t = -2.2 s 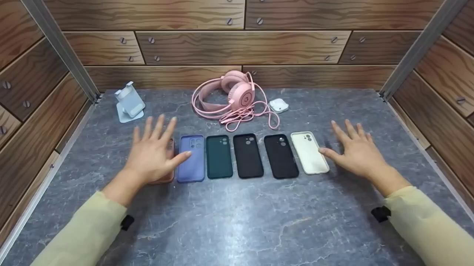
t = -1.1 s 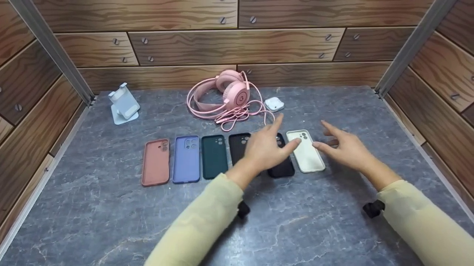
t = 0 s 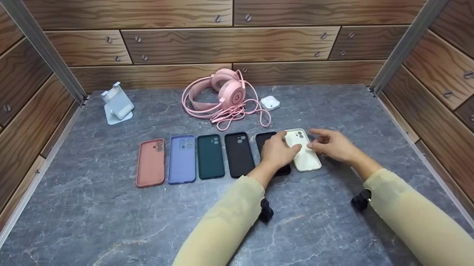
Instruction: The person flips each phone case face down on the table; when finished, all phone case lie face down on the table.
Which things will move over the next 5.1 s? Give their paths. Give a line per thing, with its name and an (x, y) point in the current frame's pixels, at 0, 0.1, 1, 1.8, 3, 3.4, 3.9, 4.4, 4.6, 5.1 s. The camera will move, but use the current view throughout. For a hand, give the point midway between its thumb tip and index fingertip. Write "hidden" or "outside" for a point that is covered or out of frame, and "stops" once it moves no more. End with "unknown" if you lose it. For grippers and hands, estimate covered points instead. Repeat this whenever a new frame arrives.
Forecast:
left hand: (298, 141) (297, 141) (294, 144) (295, 143) (297, 140) (299, 140) (298, 140) (308, 140) (312, 141) (315, 144)

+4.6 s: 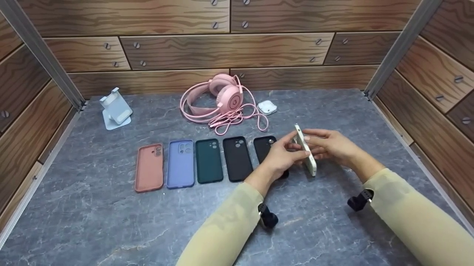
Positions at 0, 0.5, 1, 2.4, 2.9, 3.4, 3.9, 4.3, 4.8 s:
left hand: (309, 145) (311, 147) (314, 147) (301, 143) (299, 146) (298, 148) stops

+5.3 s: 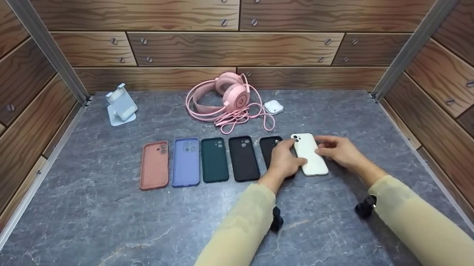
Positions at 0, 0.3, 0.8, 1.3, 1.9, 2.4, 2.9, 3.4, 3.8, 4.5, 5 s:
left hand: (305, 152) (306, 151) (303, 142) (279, 142) (271, 150) (273, 154) (273, 155) (271, 155) (271, 154) (270, 150) (273, 146)
right hand: (319, 148) (320, 148) (320, 146) (304, 145) (290, 152) (289, 154) (289, 155) (289, 155) (289, 154) (289, 153) (290, 151)

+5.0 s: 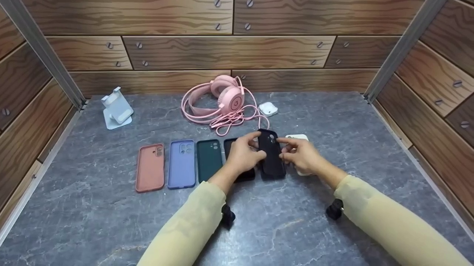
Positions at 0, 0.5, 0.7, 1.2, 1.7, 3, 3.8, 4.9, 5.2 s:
black phone case: (271, 154) (271, 151) (269, 150) (269, 152) (274, 154) (281, 153) (281, 153) (282, 146) (281, 147)
left hand: (267, 147) (271, 142) (270, 142) (270, 143) (279, 146) (291, 151) (291, 153) (278, 143) (276, 143)
right hand: (285, 151) (281, 151) (279, 152) (276, 151) (283, 140) (286, 141) (290, 141) (295, 136) (295, 139)

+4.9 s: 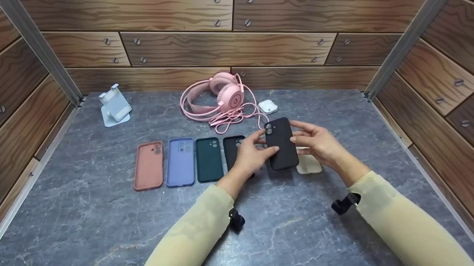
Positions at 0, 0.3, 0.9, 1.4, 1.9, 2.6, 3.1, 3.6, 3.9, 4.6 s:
black phone case: (281, 144) (281, 145) (279, 149) (278, 152) (277, 154) stops
left hand: (277, 141) (276, 142) (275, 145) (274, 148) (274, 150) (273, 151) (274, 151) (275, 151) (266, 141) (236, 150)
right hand: (295, 134) (294, 138) (294, 143) (291, 147) (290, 150) (290, 151) (289, 151) (289, 151) (290, 145) (259, 150)

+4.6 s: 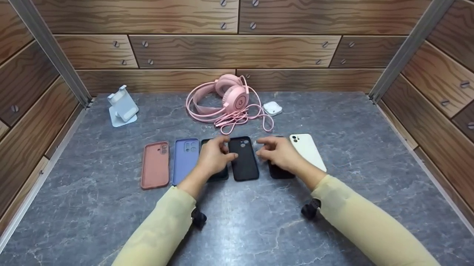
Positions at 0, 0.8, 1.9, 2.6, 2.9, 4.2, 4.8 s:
left hand: (241, 151) (242, 155) (242, 156) (250, 145) (250, 143) (242, 146) (241, 146)
right hand: (264, 151) (260, 157) (257, 152) (255, 152) stops

